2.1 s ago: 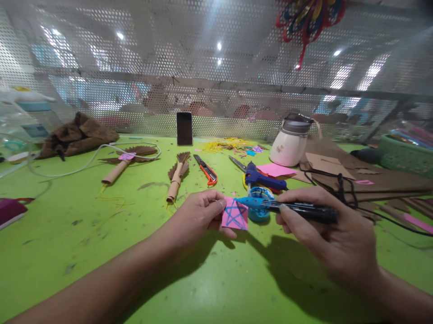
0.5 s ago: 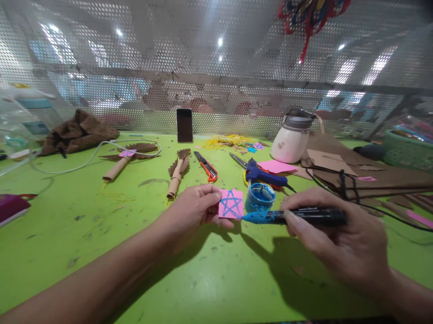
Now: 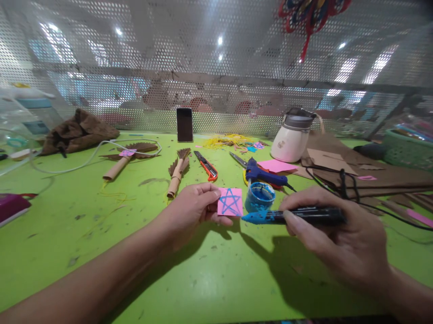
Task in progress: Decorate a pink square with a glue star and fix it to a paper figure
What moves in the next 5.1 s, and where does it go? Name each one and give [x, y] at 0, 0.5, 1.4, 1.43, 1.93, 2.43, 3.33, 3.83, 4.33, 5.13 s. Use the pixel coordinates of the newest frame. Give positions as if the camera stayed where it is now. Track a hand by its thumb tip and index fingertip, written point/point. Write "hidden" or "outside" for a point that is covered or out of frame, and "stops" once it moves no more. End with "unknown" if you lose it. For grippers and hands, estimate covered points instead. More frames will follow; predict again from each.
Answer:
pink paper square with blue star: [230, 202] [230, 200] [225, 191] [223, 190] [211, 184] [209, 181] [215, 196] [217, 197] [219, 198] [217, 189]
black marker with blue tip: [293, 216] [313, 183] [286, 206] [286, 206] [286, 206] [274, 194] [255, 112] [256, 128] [258, 127] [262, 125]
small jar of blue glue: [260, 199] [260, 199] [260, 199] [260, 199] [260, 199] [258, 206] [250, 120] [254, 136] [253, 131] [259, 134]
left hand: [225, 194]/[229, 199] [224, 194]/[226, 201] [219, 186]/[218, 191] [218, 186]/[217, 190] [203, 179]/[202, 181] [202, 177]/[201, 180] [208, 188]/[209, 198] unknown
right hand: [287, 214]/[287, 221] [305, 180]/[305, 184] [329, 176]/[329, 182] [331, 183]/[332, 191] [242, 232]/[242, 242] [260, 206]/[267, 181] [248, 118]/[254, 109] [252, 129]/[257, 128] [251, 115]/[255, 112] [226, 191]/[232, 197]

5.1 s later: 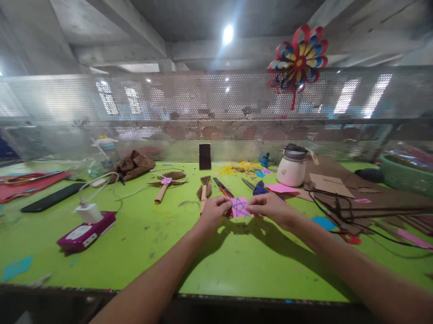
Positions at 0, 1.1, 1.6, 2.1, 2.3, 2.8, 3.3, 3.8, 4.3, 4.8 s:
pink paper square with blue star: [239, 207] [249, 203] [259, 189] [261, 188] [261, 186] [253, 201] [252, 196] [247, 206] [249, 216] [248, 220]
brown paper figure with pleated wings: [204, 192] [204, 192] [208, 194] [220, 172] [229, 166] [226, 167] [236, 173] [224, 170] [221, 177] [231, 181]
left hand: [236, 203]/[235, 208] [162, 189]/[161, 196] [207, 200]/[199, 205] [211, 196]/[206, 193] [222, 193]/[218, 189] [220, 191]/[223, 189] [231, 194]/[232, 196] [222, 186]/[225, 193] [222, 189]/[224, 192] [230, 195]/[231, 196]
right hand: [246, 209]/[250, 213] [255, 204]/[256, 210] [265, 193]/[266, 198] [266, 192]/[266, 197] [267, 191]/[267, 195] [258, 203]/[260, 208] [259, 198]/[259, 203] [252, 208]/[257, 213] [252, 218]/[258, 224] [270, 193]/[268, 192]

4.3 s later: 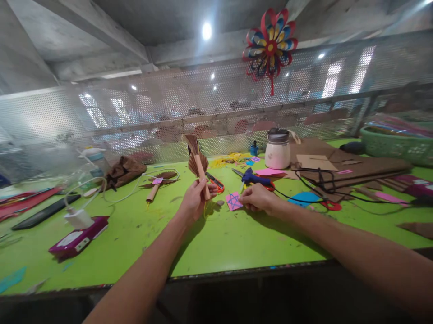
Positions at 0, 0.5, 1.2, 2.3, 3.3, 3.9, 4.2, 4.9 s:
brown paper figure with pleated wings: [199, 167] [208, 168] [209, 168] [205, 168] [207, 172] stops
dark blue hot glue gun: [252, 178] [252, 178] [249, 178] [235, 172] [235, 177] stops
left hand: [206, 180]/[208, 183] [214, 184]/[215, 185] [214, 185]/[217, 185] [213, 183]/[214, 185] [217, 185]/[218, 188] [216, 185]/[217, 188] [215, 183]/[217, 188] [213, 183]/[216, 188]
right hand: [238, 203]/[244, 207] [255, 177]/[254, 178] [257, 184]/[255, 182] [238, 189]/[239, 194] [237, 187]/[246, 198] [235, 190]/[247, 197] [235, 190]/[245, 196] [234, 189]/[245, 200]

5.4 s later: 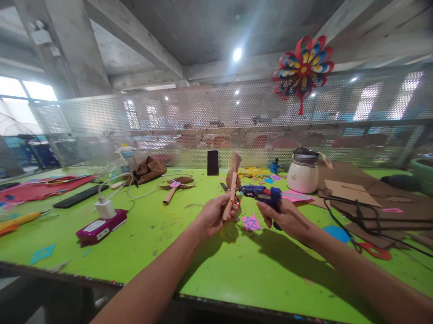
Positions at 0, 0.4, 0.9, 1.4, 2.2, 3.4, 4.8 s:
brown paper figure with pleated wings: [233, 186] [234, 186] [235, 186] [234, 185] [240, 189] [241, 183] [239, 188]
dark blue hot glue gun: [264, 193] [265, 193] [271, 184] [268, 188] [263, 195] [259, 197] hidden
left hand: [231, 196]/[236, 201] [232, 196]/[237, 201] [231, 196]/[237, 201] [231, 196]/[235, 200] [235, 200]/[239, 205] [235, 199]/[234, 200] [236, 204]/[236, 203]
right hand: [258, 204]/[267, 220] [259, 202]/[269, 219] [264, 194]/[272, 210] unknown

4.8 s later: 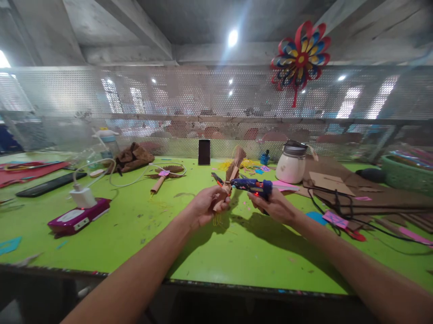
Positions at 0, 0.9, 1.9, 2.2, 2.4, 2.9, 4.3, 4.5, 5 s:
brown paper figure with pleated wings: [231, 177] [228, 180] [224, 175] [226, 173] [226, 174] [239, 179] [252, 184] [250, 185] [244, 181]
dark blue hot glue gun: hidden [252, 191] [269, 176] [261, 186] [261, 187] [272, 193] stops
left hand: [227, 193]/[227, 192] [223, 189]/[227, 192] [220, 184]/[221, 186] [220, 183]/[220, 187] [221, 184]/[221, 187] [230, 190]/[232, 199] [239, 200]/[239, 202] [238, 199]/[240, 202] [235, 197]/[239, 201]

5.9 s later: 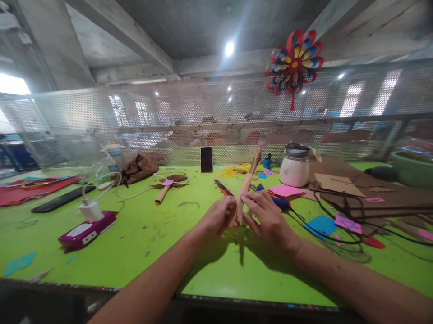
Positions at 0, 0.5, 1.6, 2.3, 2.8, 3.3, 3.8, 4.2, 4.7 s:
brown paper figure with pleated wings: [246, 187] [244, 189] [244, 188] [244, 189] [237, 189] [245, 190] [251, 198] [252, 198] [246, 193]
left hand: [239, 202]/[243, 207] [237, 201]/[242, 205] [237, 200]/[243, 205] [237, 199]/[242, 206] [228, 200]/[238, 203] [234, 203]/[245, 204] [243, 209]/[249, 209] [243, 211]/[250, 210] [237, 207]/[246, 205]
right hand: [246, 213]/[238, 199] [242, 216]/[239, 198] [240, 217]/[236, 202] [240, 217]/[236, 203] [249, 208]/[244, 194] [247, 206]/[250, 203] [251, 201]/[251, 200] [252, 199]/[253, 203] [261, 187]/[264, 195]

